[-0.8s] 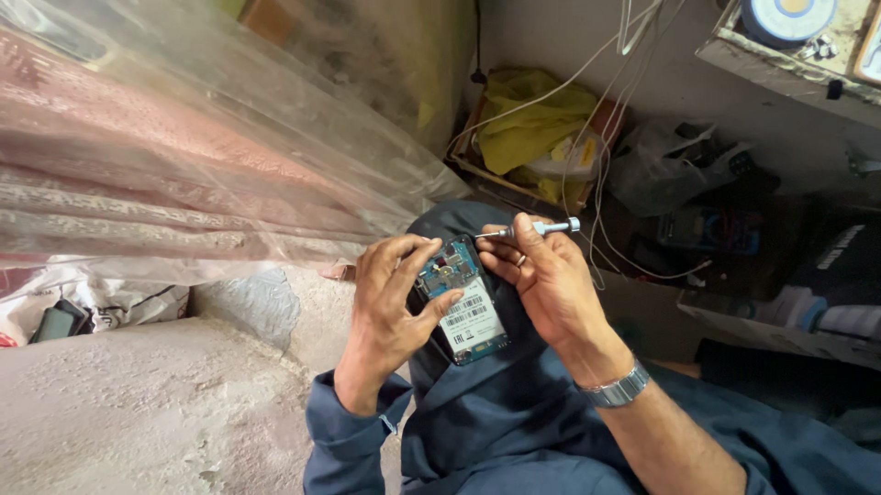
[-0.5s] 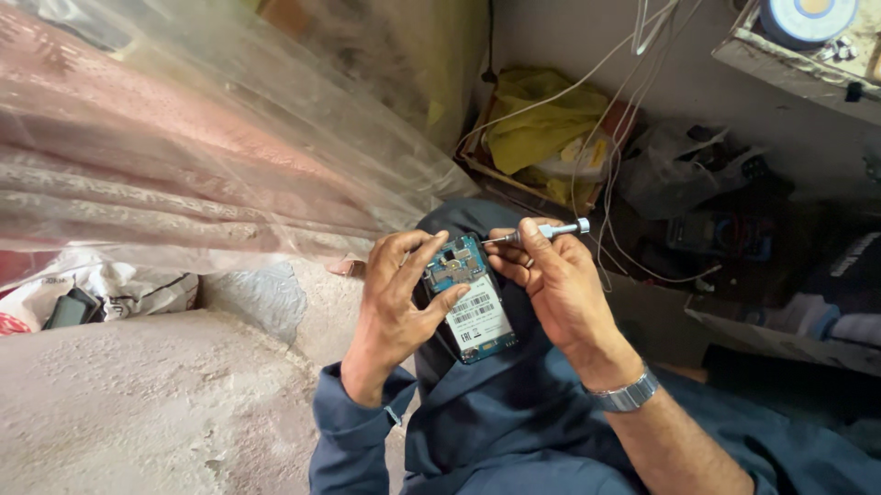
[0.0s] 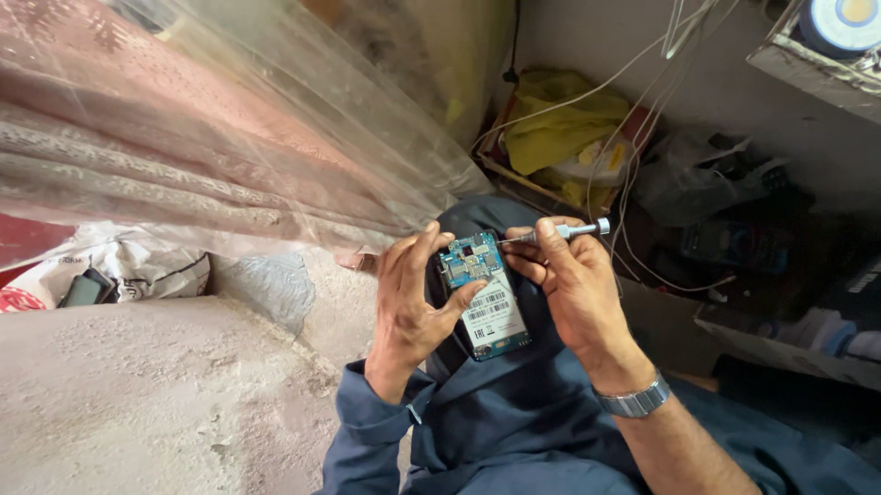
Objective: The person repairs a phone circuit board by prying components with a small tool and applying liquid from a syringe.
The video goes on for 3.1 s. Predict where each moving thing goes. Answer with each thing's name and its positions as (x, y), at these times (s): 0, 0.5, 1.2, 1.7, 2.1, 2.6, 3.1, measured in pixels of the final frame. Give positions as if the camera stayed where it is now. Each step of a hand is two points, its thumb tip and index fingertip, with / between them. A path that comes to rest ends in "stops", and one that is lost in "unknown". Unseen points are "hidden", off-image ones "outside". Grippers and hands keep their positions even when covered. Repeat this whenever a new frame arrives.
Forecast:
silver precision screwdriver: (562, 232) (559, 233) (529, 245) (510, 242) (526, 241) (635, 239) outside
opened smartphone body with white label: (485, 298) (484, 300) (485, 300) (483, 297) (479, 294) (465, 303) (441, 298)
blue phone circuit board: (471, 263) (470, 261) (467, 259) (465, 259) (456, 270) (444, 298) (429, 281)
left hand: (480, 284)/(433, 223) (480, 284)/(433, 228) (476, 284)/(459, 251) (470, 283)/(444, 245) (468, 288)/(453, 269) (456, 308)/(454, 294) (425, 304)/(426, 286)
right hand: (550, 223)/(534, 226) (547, 226)/(535, 225) (492, 256)/(491, 242) (477, 275)/(479, 237) (492, 279)/(492, 239) (624, 229)/(597, 250) outside

